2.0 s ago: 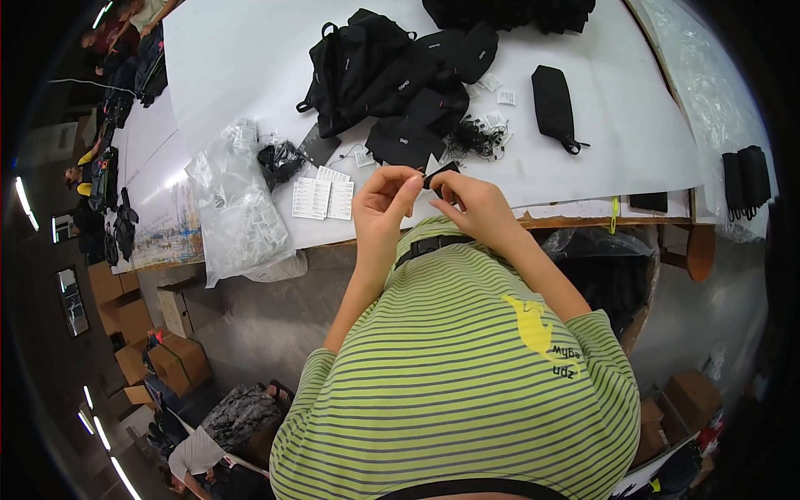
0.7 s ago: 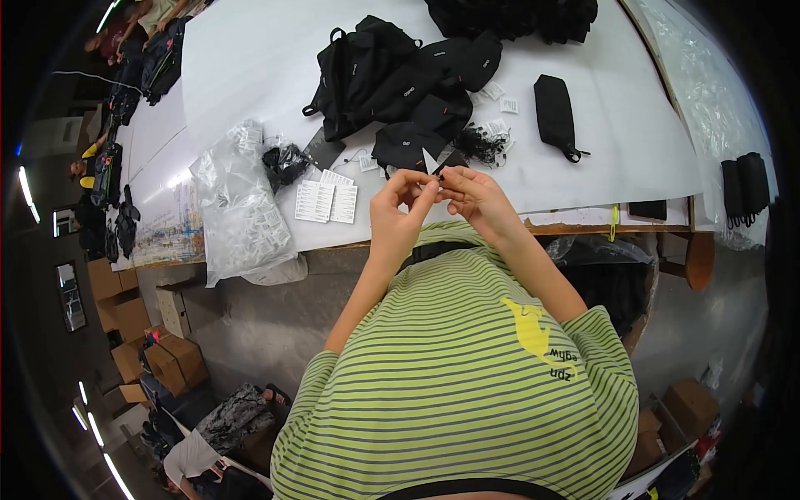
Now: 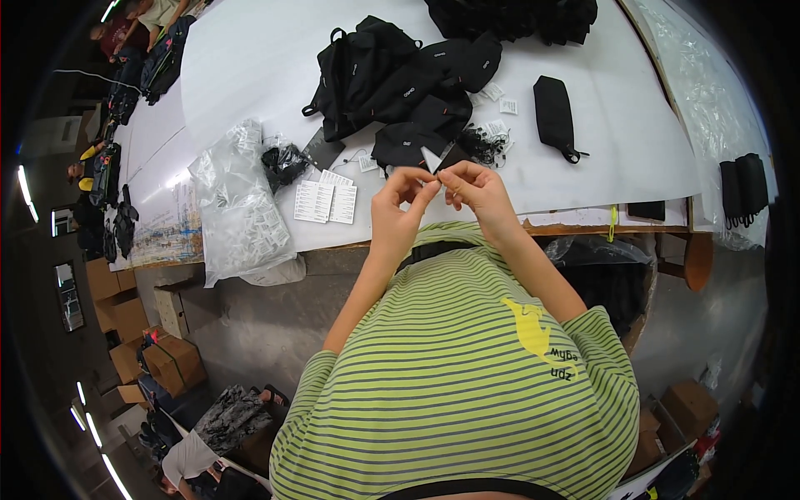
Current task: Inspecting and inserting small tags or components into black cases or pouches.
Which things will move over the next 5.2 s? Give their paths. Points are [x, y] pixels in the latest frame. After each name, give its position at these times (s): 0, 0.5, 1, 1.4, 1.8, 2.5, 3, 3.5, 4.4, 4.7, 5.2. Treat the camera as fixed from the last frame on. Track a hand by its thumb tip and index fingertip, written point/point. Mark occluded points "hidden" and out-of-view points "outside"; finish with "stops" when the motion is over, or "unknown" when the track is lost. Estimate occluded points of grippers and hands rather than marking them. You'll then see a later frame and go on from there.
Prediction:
black zip pouch: [404, 145] [400, 151] [419, 165] [434, 198] [432, 206] [414, 237] [430, 240] [439, 229] [463, 209] [456, 230] [488, 192]
black hang tag: [452, 159] [475, 224] hidden hidden hidden [496, 203] [524, 135] [499, 115] [461, 160] hidden hidden
thin black tag string: hidden hidden hidden hidden hidden [466, 202] [500, 177] hidden hidden hidden hidden
left hand: [435, 185]/[430, 183] [468, 230]/[464, 224] [416, 193]/[410, 172] [419, 213]/[423, 200] [423, 238]/[426, 221] [395, 255]/[386, 247] [409, 261]/[402, 249] [415, 245]/[413, 229] [446, 219]/[447, 204] [440, 233]/[442, 220] [411, 188]/[397, 173]
right hand: [444, 175]/[440, 181] [421, 174]/[423, 156] [443, 166]/[439, 159] [453, 193]/[446, 186] [463, 184]/[461, 171] [493, 212]/[498, 202] [527, 121]/[509, 125] [499, 102]/[493, 119] [455, 182]/[492, 190] [459, 232]/[487, 223] [507, 217]/[530, 210]

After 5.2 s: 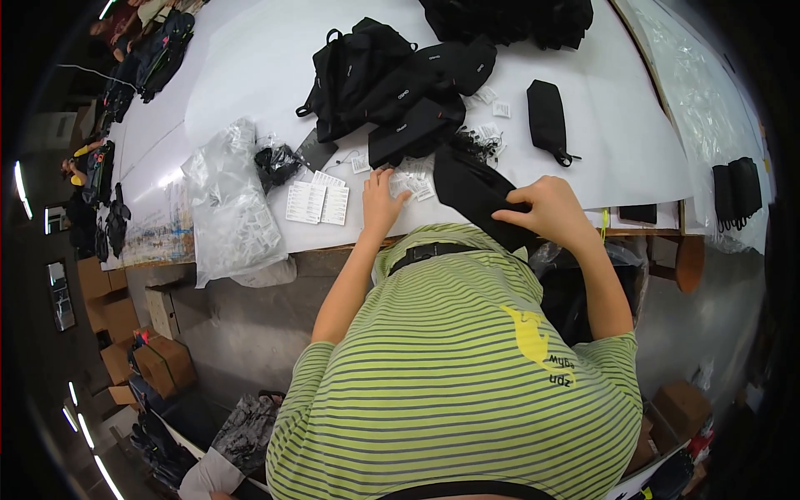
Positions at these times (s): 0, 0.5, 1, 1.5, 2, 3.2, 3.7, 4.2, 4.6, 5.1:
black zip pouch: [480, 194] [465, 198] [415, 171] [425, 181] [445, 198] [434, 199] [433, 208] [566, 108] stops
black hang tag: hidden hidden hidden hidden hidden hidden hidden hidden [310, 194] [392, 247]
small white desiccant packet: [390, 182] [399, 156] hidden hidden hidden hidden hidden hidden hidden hidden
left hand: [403, 190]/[389, 175] [396, 159]/[393, 156] [391, 168]/[393, 148] [406, 154]/[400, 138] [438, 169]/[438, 161] [384, 191]/[368, 157] [380, 195]/[381, 184] [330, 197]/[305, 189] [315, 196]/[310, 192] [385, 242]/[388, 236]
right hand: [500, 219]/[522, 213] [482, 219]/[500, 211] [450, 200]/[463, 190] [464, 178]/[457, 207] [475, 134]/[478, 127] [483, 187]/[480, 161] [485, 199]/[468, 159] [564, 132]/[564, 106] [505, 157]/[507, 150] [500, 133]/[505, 135]

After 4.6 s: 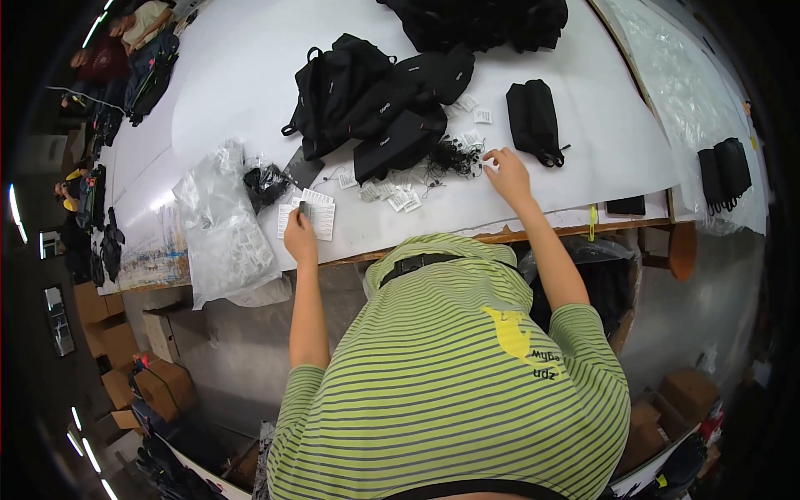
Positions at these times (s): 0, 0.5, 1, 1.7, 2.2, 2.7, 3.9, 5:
black zip pouch: [401, 141] [401, 141] [401, 141] [401, 141] [401, 141] [401, 141] [383, 167] [387, 196]
black hang tag: [301, 212] [383, 259] [393, 257] [423, 219] [428, 226] [439, 222] [431, 214] [433, 217]
thin black tag string: hidden [480, 147] [484, 129] [444, 187] [487, 184] [438, 187] [405, 192] [426, 208]
left hand: [305, 213]/[301, 210] [376, 255]/[379, 249] [395, 262]/[400, 254] [422, 210]/[416, 191] [428, 212]/[423, 191] [428, 195]/[433, 186] [401, 198]/[397, 195] [413, 215]/[413, 218]
right hand: [490, 163]/[491, 157] [484, 140]/[489, 141] [499, 119]/[503, 119] [448, 187]/[449, 187] [434, 202]/[440, 193] [444, 192]/[448, 195] [417, 195]/[418, 193] [435, 197]/[438, 205]

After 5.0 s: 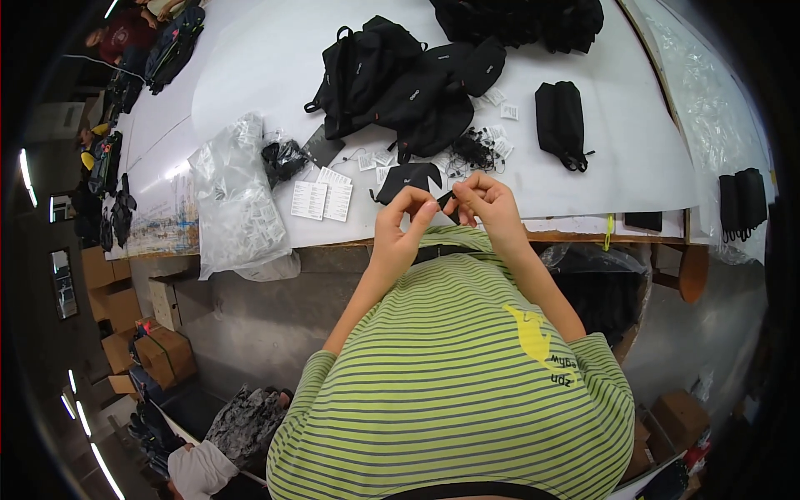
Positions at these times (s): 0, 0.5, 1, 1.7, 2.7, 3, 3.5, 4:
black zip pouch: [406, 181] [410, 184] [408, 188] [416, 179] [432, 205] [402, 206] [407, 237] [429, 236]
black hang tag: [451, 207] [456, 222] [452, 231] hidden hidden [503, 223] [556, 155] [471, 150]
thin black tag string: [445, 197] [443, 206] [438, 214] hidden hidden [467, 212] [503, 182] hidden
left hand: [431, 203]/[431, 206] [440, 211]/[434, 213] [440, 223]/[436, 221] [446, 226]/[443, 211] [410, 226]/[406, 215] [385, 220]/[376, 212] [386, 237]/[375, 230] [411, 243]/[402, 233]
right hand: [455, 186]/[458, 195] [445, 202]/[452, 212] [441, 214]/[455, 226] [439, 202]/[444, 192] [467, 244]/[469, 190] [482, 236]/[474, 197] [550, 157]/[545, 159] [479, 132]/[468, 153]

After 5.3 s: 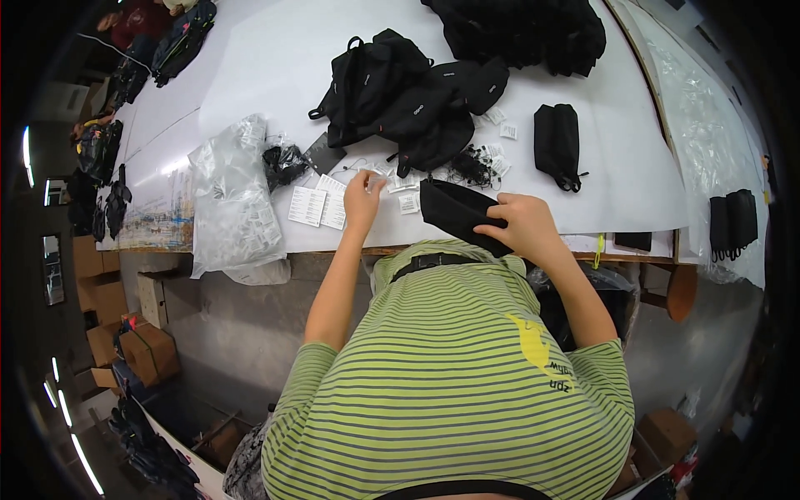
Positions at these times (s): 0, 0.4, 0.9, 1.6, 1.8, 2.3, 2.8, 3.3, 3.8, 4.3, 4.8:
black zip pouch: [462, 212] [439, 199] [419, 169] [449, 207] [438, 202] [411, 170] [450, 191] [454, 249] [444, 267] [450, 273] [448, 257]
small white desiccant packet: [376, 181] [402, 159] hidden hidden hidden hidden hidden hidden hidden hidden hidden
left hand: [382, 186]/[374, 177] [399, 163]/[400, 158] [403, 160]/[404, 148] [449, 180]/[450, 170] [433, 166]/[438, 159] [386, 143]/[399, 140] [392, 174]/[385, 154] [397, 274]/[402, 252] [411, 270]/[422, 243] [442, 273]/[440, 252] [429, 220]/[431, 217]
right hand: [480, 232]/[499, 223] [462, 217]/[478, 209] [457, 184]/[468, 181] [488, 146]/[491, 136] [477, 172]/[482, 165] [464, 224]/[468, 207] [475, 213]/[461, 177] [486, 269]/[490, 242] [470, 287]/[469, 260] [457, 295]/[459, 242] [461, 272]/[462, 222]

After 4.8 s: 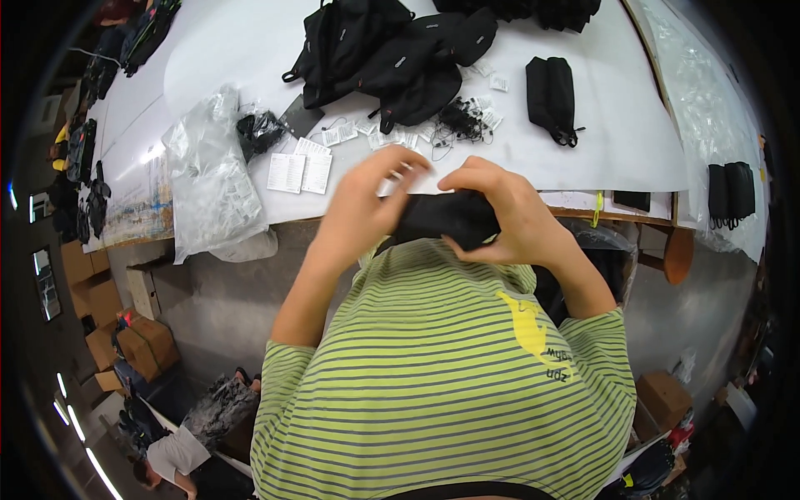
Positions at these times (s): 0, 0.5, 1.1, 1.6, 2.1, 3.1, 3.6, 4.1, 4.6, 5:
black zip pouch: [440, 217] [592, 89] [576, 102] stops
black hang tag: hidden hidden [289, 183] [387, 205] [390, 217] [398, 185] [427, 188] [425, 186] [459, 206] [462, 161]
thin black tag string: hidden hidden [482, 137] [488, 149] [515, 174] [508, 164] [447, 166] [441, 162] [463, 162] [479, 150]
left hand: [416, 177]/[417, 174] [307, 186]/[282, 178] [293, 183]/[289, 186] [385, 205]/[382, 195] [394, 219]/[401, 212] [393, 184]/[392, 168] [429, 182]/[429, 157] [431, 185]/[434, 161] [452, 161]/[451, 161] [386, 138]/[376, 136]
right hand: [455, 234]/[454, 177] [580, 114]/[592, 96] [485, 141]/[493, 138] [491, 158]/[495, 158] [527, 173]/[528, 166] [514, 181]/[516, 176] [451, 174]/[456, 170] [446, 172]/[449, 168] [469, 164]/[468, 172] [480, 150]/[475, 152]

